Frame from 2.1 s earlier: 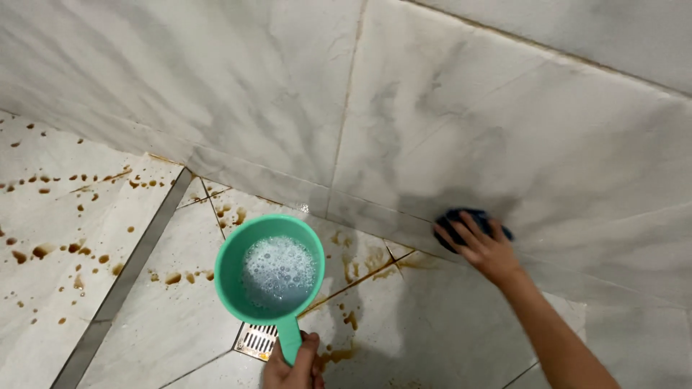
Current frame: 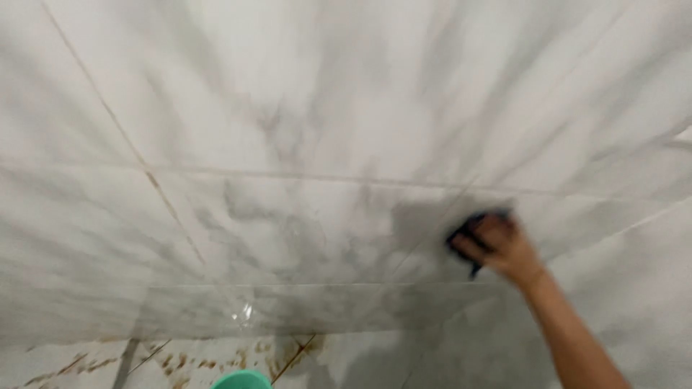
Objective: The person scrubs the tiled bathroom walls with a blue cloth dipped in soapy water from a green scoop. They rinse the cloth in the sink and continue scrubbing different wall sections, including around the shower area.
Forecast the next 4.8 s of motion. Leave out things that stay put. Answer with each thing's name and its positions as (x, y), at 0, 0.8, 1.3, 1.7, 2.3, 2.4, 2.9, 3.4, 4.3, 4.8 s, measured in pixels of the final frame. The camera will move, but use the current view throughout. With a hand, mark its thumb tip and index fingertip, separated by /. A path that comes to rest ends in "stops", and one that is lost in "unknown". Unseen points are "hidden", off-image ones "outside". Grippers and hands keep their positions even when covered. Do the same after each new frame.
green plastic scoop: hidden outside (355, 365) (362, 359) outside outside outside outside outside outside
dark blue cloth: (478, 236) (573, 222) (515, 253) (601, 117) (557, 80) outside (197, 138) outside outside hidden
right hand: (465, 240)/(460, 239) (566, 230)/(546, 226) (519, 255)/(504, 256) (555, 124)/(565, 116) (511, 58)/(522, 48) outside (184, 126)/(117, 115) outside outside unknown

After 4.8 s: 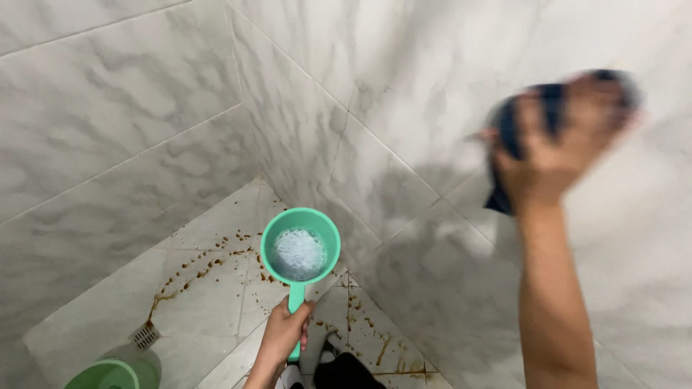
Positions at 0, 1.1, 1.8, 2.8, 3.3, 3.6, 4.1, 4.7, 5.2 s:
green plastic scoop: (299, 247) (277, 174) (254, 141) (262, 158) (265, 188) (259, 193) (259, 153) (242, 128) (228, 120)
dark blue cloth: (549, 128) (350, 123) (323, 101) (363, 201) (311, 158) (347, 216) (426, 119) (341, 109) (291, 112)
left hand: (310, 305)/(307, 315) (281, 223)/(280, 231) (246, 180)/(238, 187) (254, 191)/(249, 198) (259, 223)/(253, 226) (256, 227)/(253, 231) (249, 193)/(247, 201) (233, 167)/(225, 173) (218, 159)/(211, 165)
right hand: (474, 115)/(519, 88) (347, 138)/(339, 127) (322, 106)/(310, 94) (362, 212)/(348, 201) (309, 166)/(300, 154) (343, 228)/(338, 219) (424, 113)/(413, 103) (335, 106)/(328, 94) (281, 123)/(279, 114)

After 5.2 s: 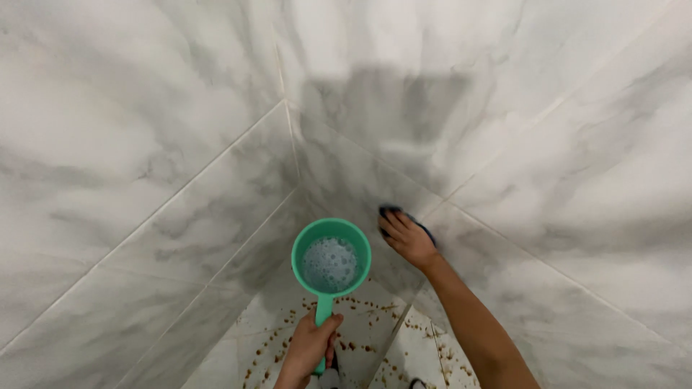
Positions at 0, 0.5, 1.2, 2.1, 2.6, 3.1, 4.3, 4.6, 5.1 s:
green plastic scoop: (331, 258) (330, 250) (307, 244) (289, 253) (286, 283) (306, 277) (317, 293) (314, 293) (329, 289)
dark blue cloth: (398, 223) (459, 132) (403, 133) (316, 122) (366, 216) (335, 222) (329, 215) (358, 255) (407, 252)
left hand: (338, 317)/(333, 329) (338, 309)/(333, 319) (317, 298)/(312, 309) (304, 303)/(304, 310) (302, 329)/(299, 332) (327, 309)/(329, 315) (339, 324)/(335, 318) (336, 321)/(335, 328) (350, 320)/(353, 320)
right hand: (389, 238)/(383, 228) (434, 118)/(426, 107) (383, 129)/(374, 119) (300, 128)/(307, 108) (364, 229)/(358, 223) (337, 237)/(330, 227) (328, 224)/(319, 217) (358, 263)/(354, 256) (390, 252)/(396, 245)

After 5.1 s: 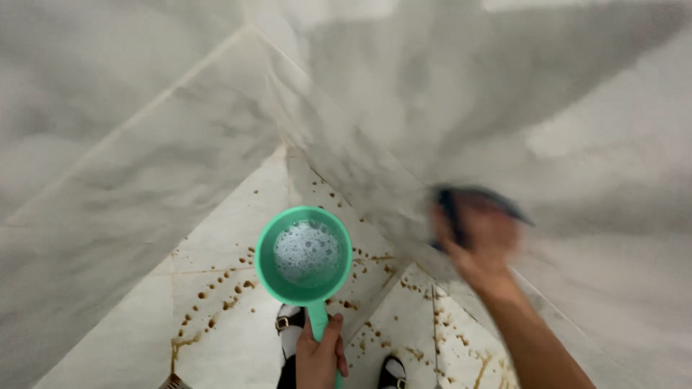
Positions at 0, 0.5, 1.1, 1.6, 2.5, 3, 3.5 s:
green plastic scoop: (304, 257) (371, 273) outside outside outside hidden outside
dark blue cloth: (469, 218) (517, 297) outside hidden hidden hidden hidden
left hand: (335, 318)/(340, 316) (398, 345)/(401, 356) outside outside outside unknown
right hand: (434, 212)/(445, 199) (515, 321)/(495, 301) outside unknown

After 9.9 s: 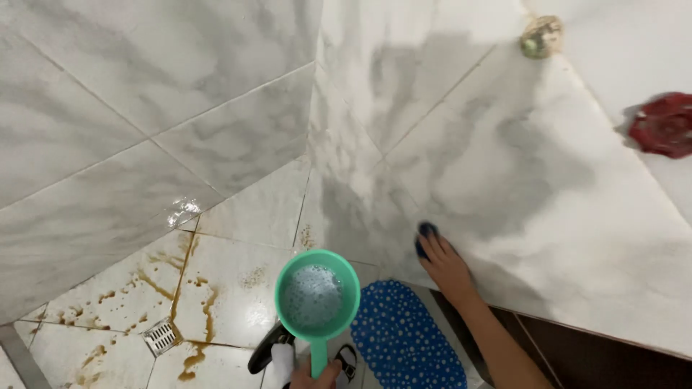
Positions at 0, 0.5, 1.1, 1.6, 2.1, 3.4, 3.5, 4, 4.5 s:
green plastic scoop: (317, 296) (384, 295) (418, 304) (458, 344) outside outside outside outside outside
dark blue cloth: (427, 239) (450, 215) outside (606, 324) outside hidden outside outside outside
left hand: (335, 361)/(332, 362) (391, 365)/(390, 362) (414, 374)/(409, 364) outside outside outside outside outside outside
right hand: (429, 266)/(424, 254) (449, 243)/(446, 231) outside (578, 344)/(600, 308) outside unknown

